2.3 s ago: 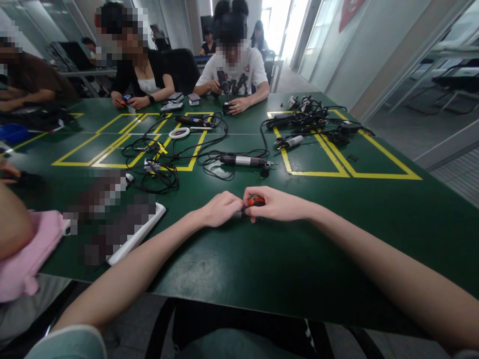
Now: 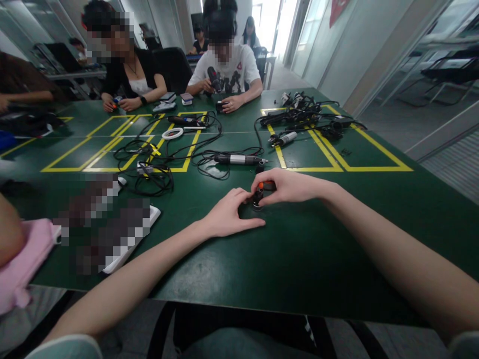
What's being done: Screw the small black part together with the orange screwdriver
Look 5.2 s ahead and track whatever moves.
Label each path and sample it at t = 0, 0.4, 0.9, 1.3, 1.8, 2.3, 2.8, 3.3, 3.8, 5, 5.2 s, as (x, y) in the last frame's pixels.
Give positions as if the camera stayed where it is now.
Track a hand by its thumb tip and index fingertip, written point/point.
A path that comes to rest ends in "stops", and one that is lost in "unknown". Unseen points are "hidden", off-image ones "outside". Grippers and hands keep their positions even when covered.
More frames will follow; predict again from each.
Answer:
orange and black screwdriver: (264, 185) (265, 185) (265, 185) (265, 186) (269, 171) (277, 165) (266, 166) (264, 164) (262, 166) (275, 164) (268, 163)
small black part: (256, 198) (258, 198) (259, 198) (258, 199) (252, 198) (246, 199) stops
left hand: (265, 224)/(257, 203) (251, 209)/(243, 197) (258, 231)/(244, 207) (237, 196)/(231, 198) (246, 210)/(248, 193) (249, 207)/(250, 198) (248, 208)/(249, 199) (248, 207)/(250, 200) stops
right hand: (258, 207)/(253, 200) (261, 206)/(255, 198) (261, 207)/(254, 199) (261, 208)/(258, 198) (261, 185)/(250, 178) (266, 146)/(270, 150) (249, 152)/(259, 155) (245, 158)/(248, 147) (245, 157)/(244, 155) (282, 135)/(270, 157) (272, 137)/(268, 153)

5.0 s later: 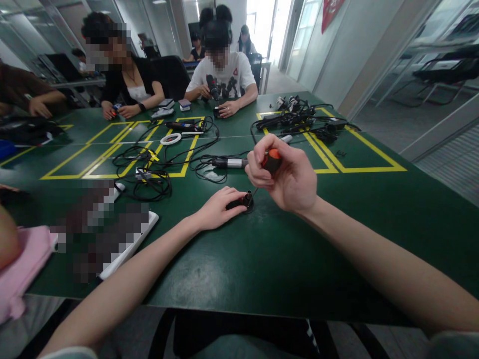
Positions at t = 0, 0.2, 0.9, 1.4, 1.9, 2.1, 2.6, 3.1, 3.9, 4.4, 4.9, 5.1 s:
left hand: (247, 208)/(251, 200) (247, 208)/(251, 201) (248, 209)/(251, 200) (248, 209)/(252, 201) (247, 209)/(251, 201) (247, 209)/(251, 200) (247, 209)/(252, 200) (247, 209)/(251, 201) (248, 209)/(252, 201) (247, 209)/(252, 201) (244, 211)/(250, 199) (236, 209)/(250, 198)
right hand: (272, 140)/(263, 161) (263, 142)/(262, 157) (272, 123)/(260, 167) (271, 122)/(259, 164) (268, 125)/(260, 165) (278, 125)/(260, 162) (281, 118)/(258, 165) (278, 116)/(260, 168) (267, 137)/(260, 161) (269, 137)/(260, 163) (277, 121)/(260, 170) (281, 116)/(258, 170)

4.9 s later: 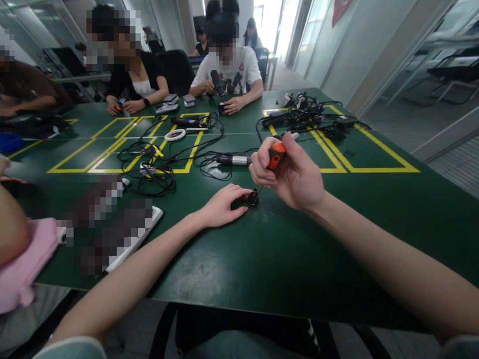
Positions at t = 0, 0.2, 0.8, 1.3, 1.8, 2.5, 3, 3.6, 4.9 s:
right hand: (290, 115)/(269, 167) (295, 109)/(267, 167) (285, 126)/(266, 162) (283, 123)/(266, 163) (284, 135)/(267, 160) (288, 120)/(264, 165) (279, 131)/(265, 157) (285, 127)/(264, 158) (289, 115)/(269, 165)

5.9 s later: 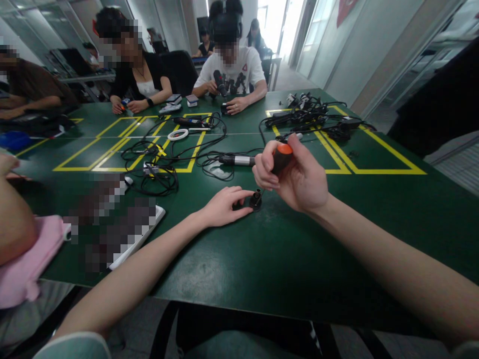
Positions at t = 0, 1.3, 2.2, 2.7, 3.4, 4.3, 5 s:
orange and black screwdriver: (279, 164) (274, 166) (268, 169) (265, 169) (266, 167) (266, 164) (273, 170)
right hand: (295, 117)/(272, 171) (298, 124)/(267, 172) (283, 136)/(262, 178) (280, 141)/(260, 180) (285, 146)/(261, 186) (256, 179)/(242, 143) (260, 152)/(252, 165)

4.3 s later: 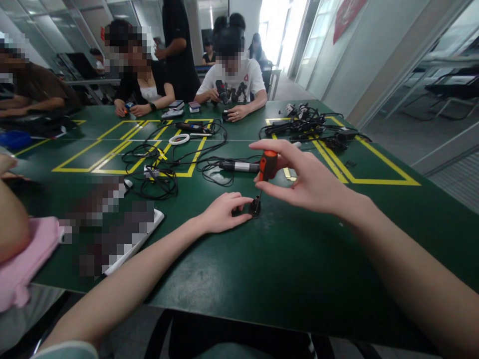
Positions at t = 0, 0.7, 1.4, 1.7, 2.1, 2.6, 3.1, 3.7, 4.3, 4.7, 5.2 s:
orange and black screwdriver: (266, 172) (273, 178) (278, 171) (279, 168) (277, 173) (275, 172) (277, 174) (275, 170) (273, 174) (277, 171) (277, 170)
right hand: (256, 186)/(243, 150) (261, 160)/(252, 172) (279, 151)/(277, 167) (284, 141)/(273, 170) (281, 146)/(272, 169) (277, 147)/(271, 168) (282, 149)/(272, 170) (281, 148)/(270, 165) (278, 154)/(268, 170) (292, 130)/(267, 175) (289, 129)/(269, 178)

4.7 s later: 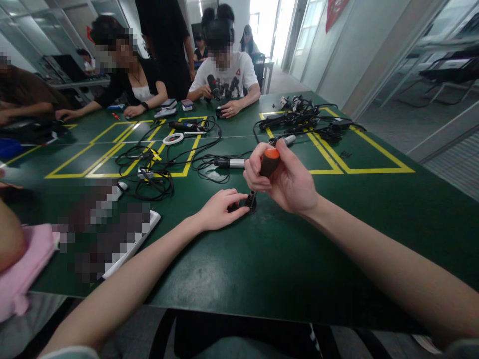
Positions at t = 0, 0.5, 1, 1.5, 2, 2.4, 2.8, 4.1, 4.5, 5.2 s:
right hand: (279, 123)/(259, 171) (276, 122)/(261, 173) (271, 133)/(258, 166) (270, 138)/(257, 165) (268, 144)/(260, 160) (271, 134)/(254, 165) (271, 126)/(256, 166) (274, 133)/(258, 161) (277, 129)/(256, 165) (274, 131)/(258, 173)

